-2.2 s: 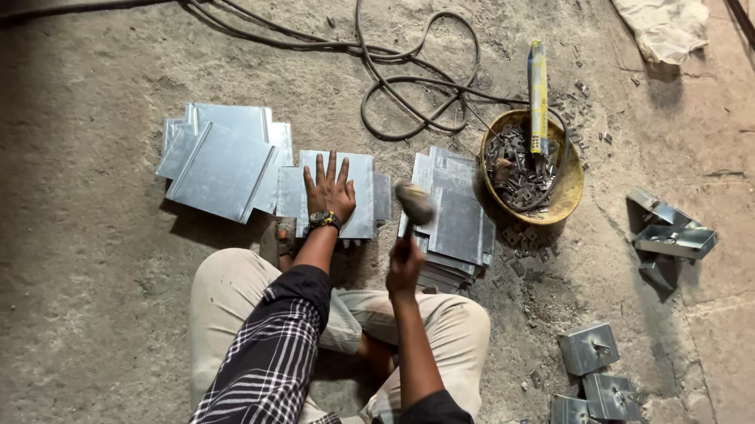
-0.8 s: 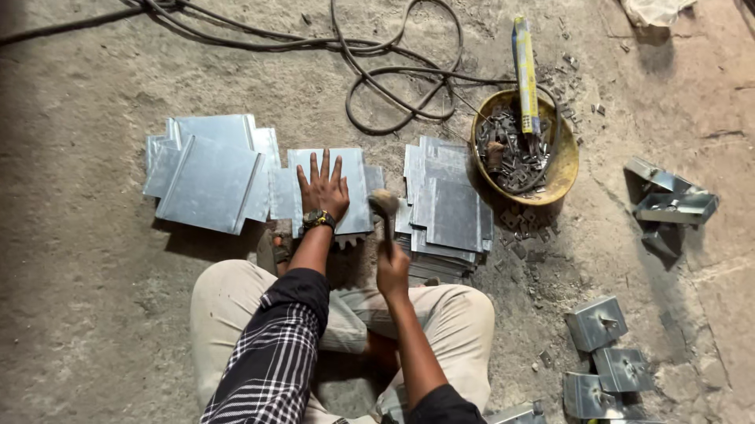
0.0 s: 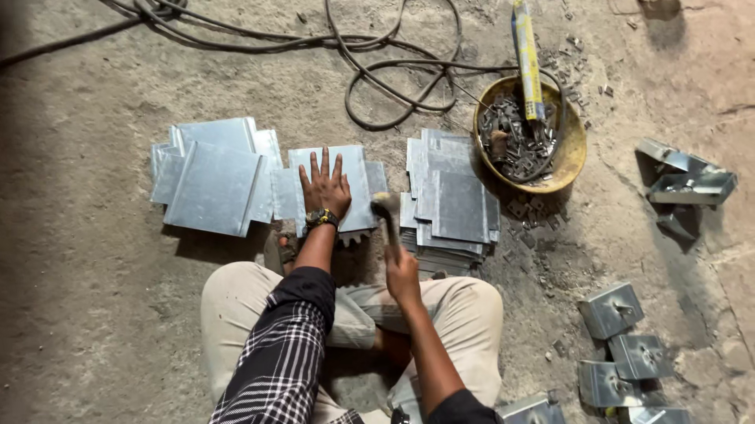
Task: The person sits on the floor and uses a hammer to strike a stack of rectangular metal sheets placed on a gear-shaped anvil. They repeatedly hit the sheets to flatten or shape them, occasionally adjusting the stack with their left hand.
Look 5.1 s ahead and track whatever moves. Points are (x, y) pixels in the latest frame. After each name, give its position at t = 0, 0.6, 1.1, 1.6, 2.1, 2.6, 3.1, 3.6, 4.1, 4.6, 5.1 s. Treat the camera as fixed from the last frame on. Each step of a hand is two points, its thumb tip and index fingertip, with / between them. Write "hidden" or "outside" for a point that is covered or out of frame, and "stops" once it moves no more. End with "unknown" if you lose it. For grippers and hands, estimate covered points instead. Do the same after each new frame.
hammer: (389, 221) (403, 240) (403, 250) (388, 231) (401, 223) (395, 226) (386, 203) (396, 191) (379, 213) (385, 209) (386, 204)
flat notched metal sheet: (329, 190) (329, 188) (331, 193) (328, 189) (330, 199) (333, 220) (335, 231) (333, 235) (335, 234) (332, 226) (328, 210)
left hand: (344, 178)/(340, 155) (342, 177)/(339, 154) (344, 176)/(338, 154) (343, 176)/(337, 153) (345, 187)/(336, 163) (346, 206)/(338, 180) (348, 221)/(340, 195) (346, 222)/(339, 195) (346, 222)/(338, 196) (346, 214)/(338, 188) (341, 200)/(331, 174)
right hand: (393, 254)/(391, 260) (394, 266)/(394, 276) (393, 262)/(394, 266) (390, 262)/(389, 275) (399, 254)/(396, 267) (394, 244)/(391, 251) (394, 232)/(390, 245) (396, 219)/(392, 233) (384, 234)/(383, 241) (385, 233)/(385, 240) (391, 237)/(389, 251)

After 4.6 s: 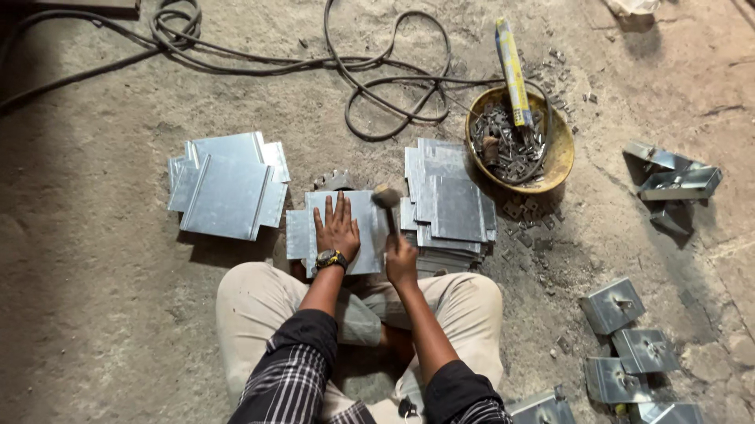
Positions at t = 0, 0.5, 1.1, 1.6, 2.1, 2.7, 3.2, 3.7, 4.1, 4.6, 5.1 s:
hammer: (390, 214) (391, 210) (391, 230) (402, 266) (428, 203) (398, 212) (388, 214) (401, 223) (388, 236) (379, 258) (379, 262)
flat notched metal sheet: (342, 233) (338, 217) (336, 206) (338, 229) (329, 224) (331, 212) (328, 212) (329, 212) (330, 215) (344, 221) (498, 228)
left hand: (354, 221)/(346, 198) (349, 209)/(340, 186) (349, 197)/(339, 175) (342, 208)/(329, 186) (334, 206)/(324, 183) (335, 202)/(325, 180) (332, 201)/(321, 178) (331, 201)/(321, 178) (332, 199)/(321, 177) (272, 198)/(258, 209) (378, 172)/(366, 168)
right hand: (391, 237)/(391, 243) (397, 240)/(395, 254) (393, 254)/(392, 264) (403, 275)/(408, 291) (417, 233)/(419, 240) (394, 231)/(395, 236) (394, 235)/(393, 252) (399, 247)/(395, 264) (393, 258)/(393, 269) (385, 280)/(390, 291) (386, 279)/(392, 287)

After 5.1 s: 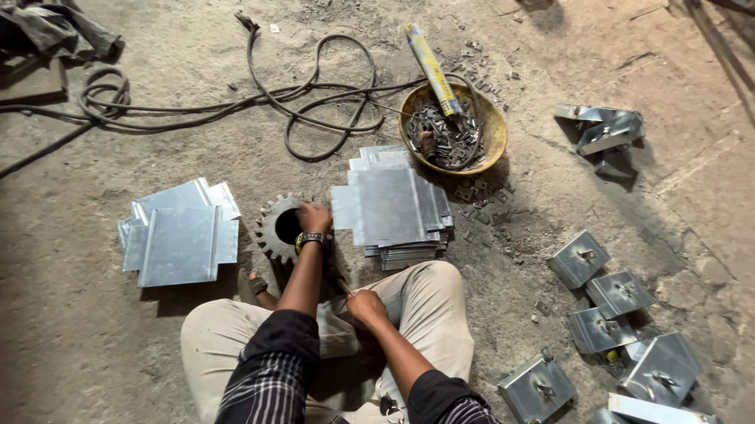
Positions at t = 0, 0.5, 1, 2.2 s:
hammer: (339, 280) (348, 280) (343, 280) (355, 273)
ridged notched metal sheet: (179, 246) (183, 242) (182, 235) (302, 236)
left hand: (312, 196)/(301, 196) (184, 253)/(171, 275) (203, 236)/(208, 249) (323, 288)/(314, 269)

